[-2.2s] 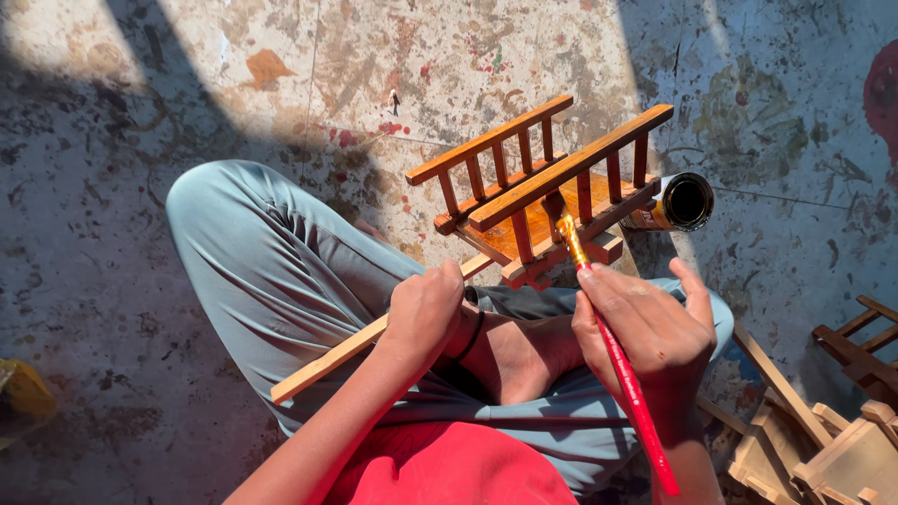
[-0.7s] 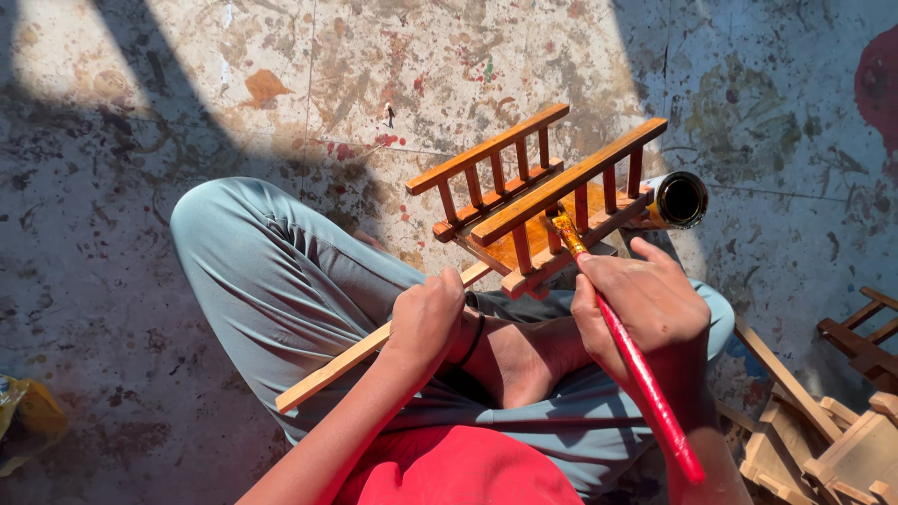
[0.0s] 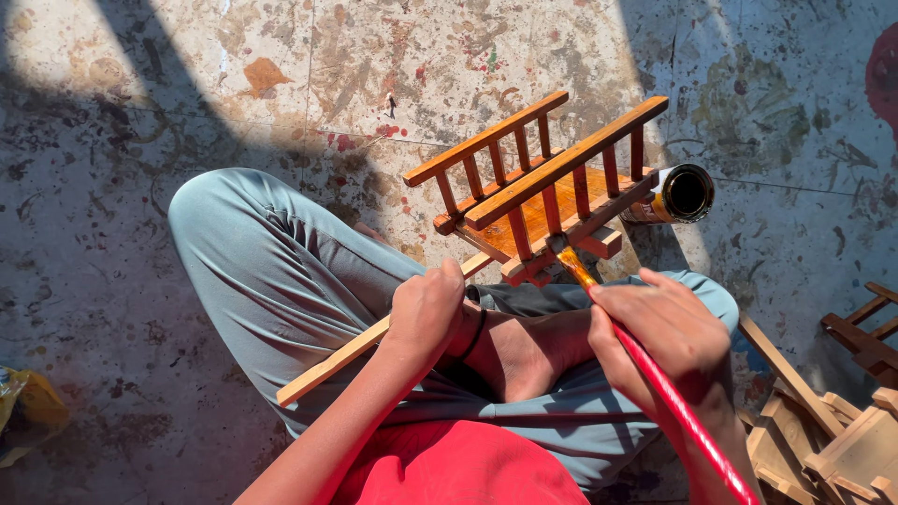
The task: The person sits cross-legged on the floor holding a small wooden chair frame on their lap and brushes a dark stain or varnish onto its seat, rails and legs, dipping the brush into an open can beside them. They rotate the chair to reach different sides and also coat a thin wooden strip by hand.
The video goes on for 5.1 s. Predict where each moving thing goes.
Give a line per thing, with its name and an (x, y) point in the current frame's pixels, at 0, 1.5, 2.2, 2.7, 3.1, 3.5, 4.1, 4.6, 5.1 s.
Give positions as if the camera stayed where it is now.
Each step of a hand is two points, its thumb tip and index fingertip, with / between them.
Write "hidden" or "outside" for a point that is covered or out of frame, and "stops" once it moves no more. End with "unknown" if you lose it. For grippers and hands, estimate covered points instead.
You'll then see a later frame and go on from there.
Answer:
small wooden cart frame with long handle: (537, 205) (540, 206) (527, 206) (516, 216) (499, 232) (484, 240) (500, 233) (528, 205) (561, 202)
red-handled paintbrush: (652, 372) (653, 319) (675, 303) (678, 295) (662, 314) (642, 329) (668, 332) (733, 325) (718, 359)
left hand: (449, 287)/(445, 284) (447, 290)/(445, 285) (429, 290)/(423, 288) (408, 296)/(404, 295) (385, 315)/(381, 309) (376, 318)/(371, 312) (388, 309)/(385, 304) (425, 296)/(414, 290) (482, 287)/(453, 290)
right hand: (602, 311)/(601, 293) (605, 263)/(608, 239) (619, 270)/(620, 242) (639, 277)/(629, 254) (631, 305)/(614, 278) (601, 318)/(588, 294) (629, 321)/(625, 292) (720, 318)/(718, 291) (678, 350)/(688, 306)

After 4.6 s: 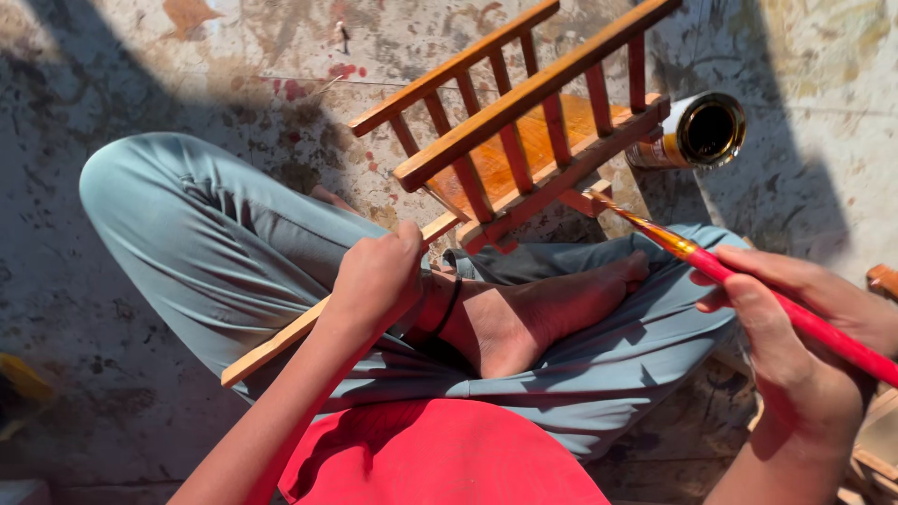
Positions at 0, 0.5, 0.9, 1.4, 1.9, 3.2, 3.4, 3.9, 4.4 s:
small wooden cart frame with long handle: (526, 147) (561, 143) (578, 140) (585, 129) (585, 129) (563, 140) (556, 141) (529, 131) (451, 74)
red-handled paintbrush: (751, 290) (729, 329) (718, 326) (754, 208) (781, 176) (740, 265) (711, 257) (850, 228) (770, 218)
left hand: (416, 254)/(403, 248) (475, 243)/(444, 247) (494, 243)/(467, 246) (515, 238)/(492, 240) (514, 238)/(495, 239) (482, 244)/(466, 241) (475, 239)/(456, 241) (453, 239)/(435, 233) (410, 225)/(403, 220)
right hand: (736, 282)/(737, 250) (685, 316)/(699, 268) (644, 276)/(652, 244) (722, 228)/(718, 190) (745, 194)/(748, 156) (646, 196)/(651, 163) (625, 198)/(623, 162) (804, 189)/(830, 170) (748, 179)/(755, 166)

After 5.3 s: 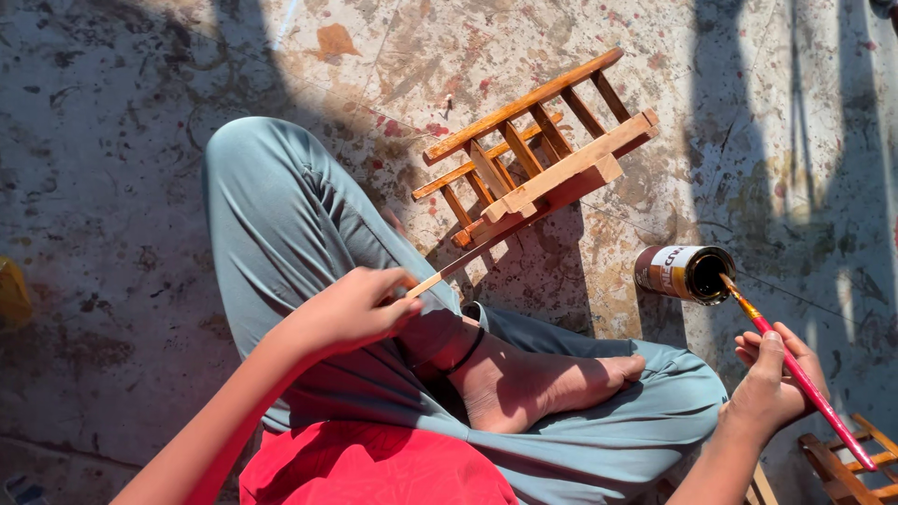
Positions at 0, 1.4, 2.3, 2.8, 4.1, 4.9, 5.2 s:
small wooden cart frame with long handle: (536, 166) (492, 168) (484, 167) (491, 169) (546, 166) (544, 172) (558, 167)
red-handled paintbrush: (796, 369) (753, 415) (787, 381) (811, 389) (742, 373) (598, 383) (656, 365)
left hand: (419, 303)/(411, 301) (304, 327)/(302, 340) (285, 330)/(290, 334) (295, 331)/(297, 335) (371, 333)/(349, 339) (351, 332)/(347, 350) (358, 317)/(363, 321)
right hand: (774, 335)/(782, 322) (724, 374)/(731, 363) (776, 343)/(760, 352) (796, 348)/(778, 361) (763, 382)/(739, 360) (604, 381)/(591, 351) (630, 335)/(636, 311)

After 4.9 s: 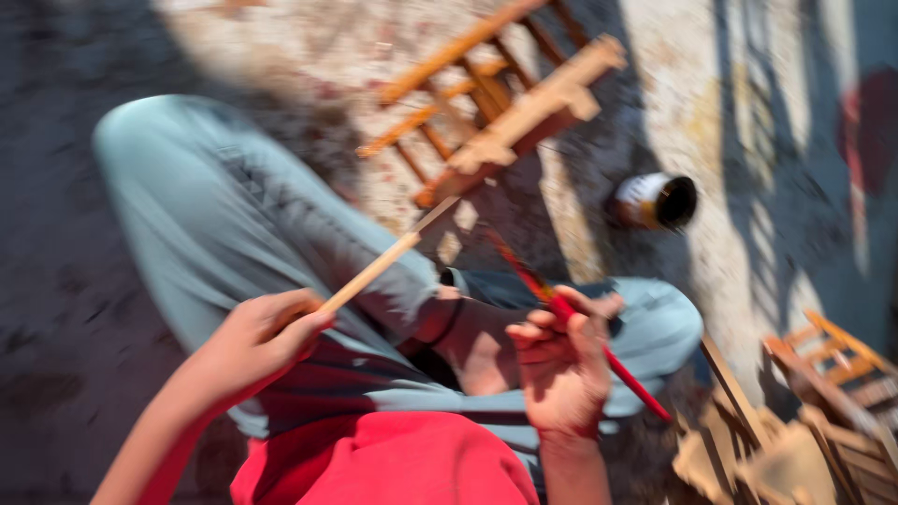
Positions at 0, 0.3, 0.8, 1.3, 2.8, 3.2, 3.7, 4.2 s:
small wooden cart frame with long handle: (498, 119) (512, 112) (519, 126) (525, 132) (521, 132) (524, 130) (522, 131) (515, 136)
red-handled paintbrush: (578, 325) (632, 301) (595, 214) (600, 217) (590, 214) (625, 207) (694, 105) (596, 29)
left hand: (324, 318)/(323, 336) (328, 302)/(334, 304) (361, 317)/(361, 308) (374, 334)/(371, 321) (379, 340)/(377, 328) (383, 338)/(381, 326) (385, 337)/(386, 324) (379, 327)/(384, 335)
right hand: (584, 322)/(568, 295) (605, 276)/(608, 251) (528, 149)/(535, 133) (555, 168)/(559, 148) (544, 169)/(550, 149) (569, 167)/(579, 151) (666, 109)/(682, 101) (549, 65)/(577, 73)

